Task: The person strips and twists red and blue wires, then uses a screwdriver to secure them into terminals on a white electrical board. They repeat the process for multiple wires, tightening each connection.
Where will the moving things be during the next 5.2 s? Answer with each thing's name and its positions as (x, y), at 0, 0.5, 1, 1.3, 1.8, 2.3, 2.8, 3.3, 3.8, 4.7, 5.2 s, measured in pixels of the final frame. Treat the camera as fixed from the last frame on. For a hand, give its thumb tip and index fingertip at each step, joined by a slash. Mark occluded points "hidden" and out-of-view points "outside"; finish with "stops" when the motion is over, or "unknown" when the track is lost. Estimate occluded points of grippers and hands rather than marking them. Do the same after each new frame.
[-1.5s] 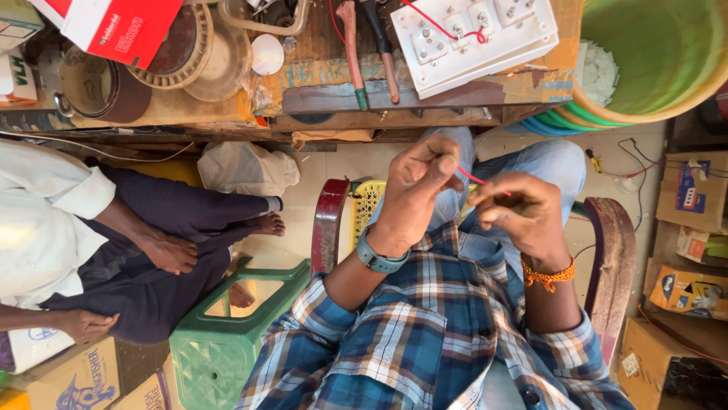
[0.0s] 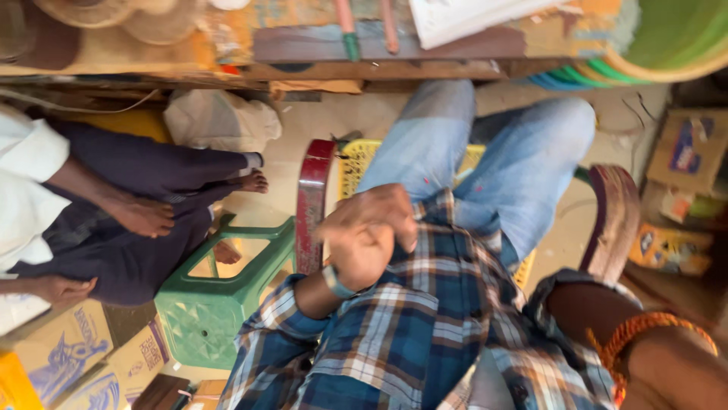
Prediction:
short red wire piece: hidden (551, 166) (546, 185) (549, 186) (518, 151) hidden hidden hidden hidden hidden hidden
white electrical switch board: (483, 5) (483, 5) (483, 5) (483, 5) (483, 5) (483, 5) (483, 5) (483, 5) (483, 5) outside outside
left hand: (361, 222)/(417, 217) (530, 214)/(530, 159) (523, 190)/(522, 173) (517, 186)/(523, 167) (520, 134)/(517, 122) (500, 148)/(511, 139) (469, 180)/(460, 171) (425, 146)/(437, 151) (406, 97)/(389, 45) outside (516, 21)/(519, 1)

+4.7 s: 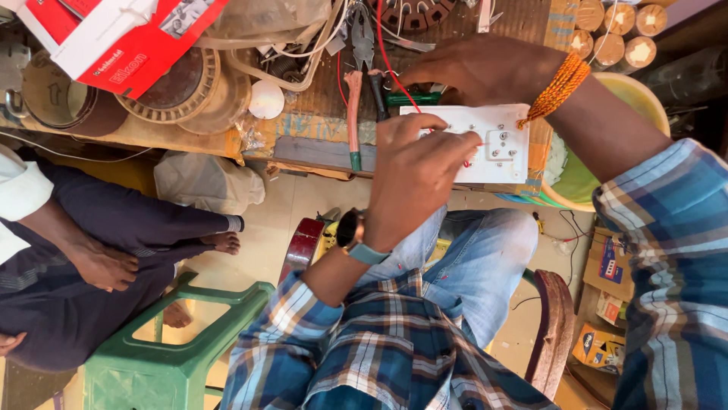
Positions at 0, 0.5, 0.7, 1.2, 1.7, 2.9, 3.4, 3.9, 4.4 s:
green-handled screwdriver: (419, 99) (602, 95) (632, 157) (652, 174) (643, 190) (534, 178) (510, 190) (511, 195) (567, 189)
left hand: (469, 154)/(473, 140) (476, 165)/(478, 153) (478, 164)/(477, 159) (471, 171)/(475, 158) (470, 172)/(476, 157) (489, 160)/(487, 153) (488, 158)/(485, 153) stops
right hand: (441, 113)/(401, 83) (611, 100)/(629, 73) (647, 138)/(653, 132) (659, 156)/(682, 139) (656, 169)/(665, 148) (554, 154)/(588, 133) (533, 147)/(559, 122) (545, 160)/(557, 132) (582, 144)/(622, 97)

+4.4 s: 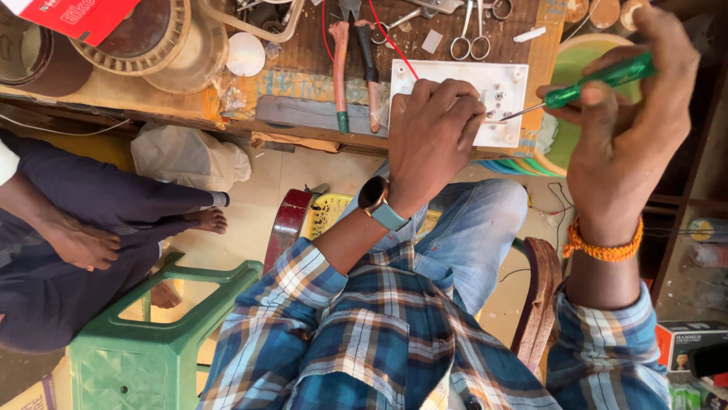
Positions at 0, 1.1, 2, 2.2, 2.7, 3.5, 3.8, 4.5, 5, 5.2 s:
green-handled screwdriver: (574, 92) (548, 91) (524, 97) (524, 105) (532, 98) (540, 92) (538, 94) (529, 100) stops
left hand: (480, 117)/(477, 114) (483, 116)/(477, 114) (479, 117)/(478, 104) (479, 121)/(477, 112) (481, 121)/(479, 115) (482, 120)/(479, 112) (484, 119)/(490, 103) (484, 118)/(482, 109) (489, 114)/(494, 102) (489, 114)/(493, 101)
right hand: (580, 86)/(625, 28) (556, 87)/(593, 38) (530, 105)/(534, 64) (520, 104)/(544, 82) (522, 103)/(555, 59) (536, 88)/(571, 70) (535, 93)/(564, 78) (523, 96)/(554, 74) (528, 96)/(554, 76) (521, 100)/(551, 62)

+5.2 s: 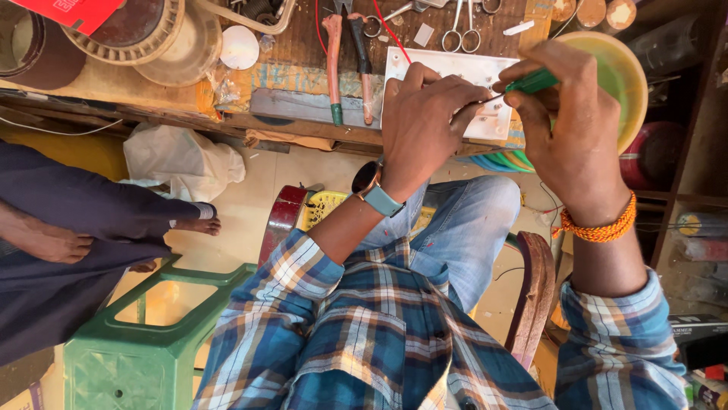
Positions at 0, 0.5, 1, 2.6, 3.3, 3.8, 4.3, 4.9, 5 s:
green-handled screwdriver: (522, 85) (528, 77) (520, 94) hidden (530, 68) (497, 72) (491, 82) (495, 73) (497, 66)
white electrical switch board: (449, 93) (450, 92) (451, 92) (465, 86) (455, 91) (453, 93) (455, 93) stops
left hand: (481, 106)/(485, 93) (481, 106)/(485, 93) (480, 107)/(483, 97) (505, 132)/(500, 83) (449, 89)/(463, 77) (452, 91)/(461, 82) (459, 93)/(464, 78) (434, 50)/(447, 56) (429, 51)/(446, 58)
right hand: (513, 89)/(541, 49) (513, 87)/(548, 44) (504, 106)/(532, 64) unknown

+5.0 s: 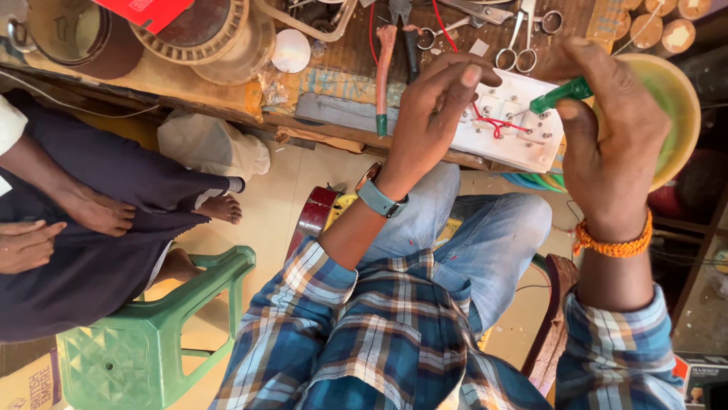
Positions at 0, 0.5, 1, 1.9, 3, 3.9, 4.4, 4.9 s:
short red wire piece: (514, 125) (514, 125) (514, 125) (514, 125) (513, 125) (519, 115) (513, 116) (524, 111)
green-handled screwdriver: (549, 100) (553, 109) (560, 112) (607, 85) (579, 140) (568, 140) (552, 125) (568, 141)
left hand: (476, 77)/(491, 83) (474, 90)/(491, 91) (472, 91)/(493, 93) (496, 137)/(503, 107) (467, 125)/(468, 108) (506, 124)/(512, 106) (507, 120)/(510, 107) (517, 110)/(516, 101)
right hand: (538, 100)/(562, 65) (555, 105)/(575, 76) (561, 114)/(578, 84) (665, 61)/(640, 54) (542, 119)/(537, 115) (536, 122)/(539, 111) (522, 118)/(523, 109) (527, 120)/(536, 107)

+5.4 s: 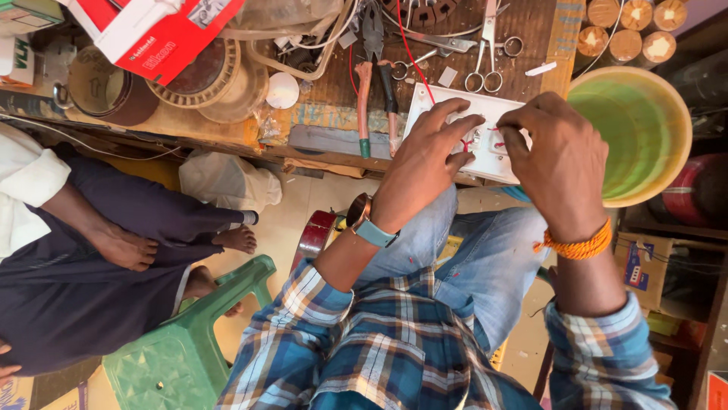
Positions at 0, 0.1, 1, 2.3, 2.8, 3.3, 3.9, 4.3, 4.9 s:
green-handled screwdriver: (529, 143) (528, 141) (521, 126) (502, 126) (530, 124) (525, 119) (513, 121) (512, 112) (507, 112)
left hand: (471, 158)/(480, 116) (471, 157)/(477, 120) (475, 157)/(477, 123) (471, 157)/(475, 123) (479, 148)/(476, 123) (471, 142)/(476, 122) stops
right hand: (506, 131)/(506, 125) (502, 133)/(503, 129) (494, 139)/(505, 125) (533, 108)/(532, 73) (531, 130)/(564, 96) (529, 131)/(537, 63) (514, 135)/(502, 97) (504, 125)/(512, 71) (489, 125)/(506, 88)

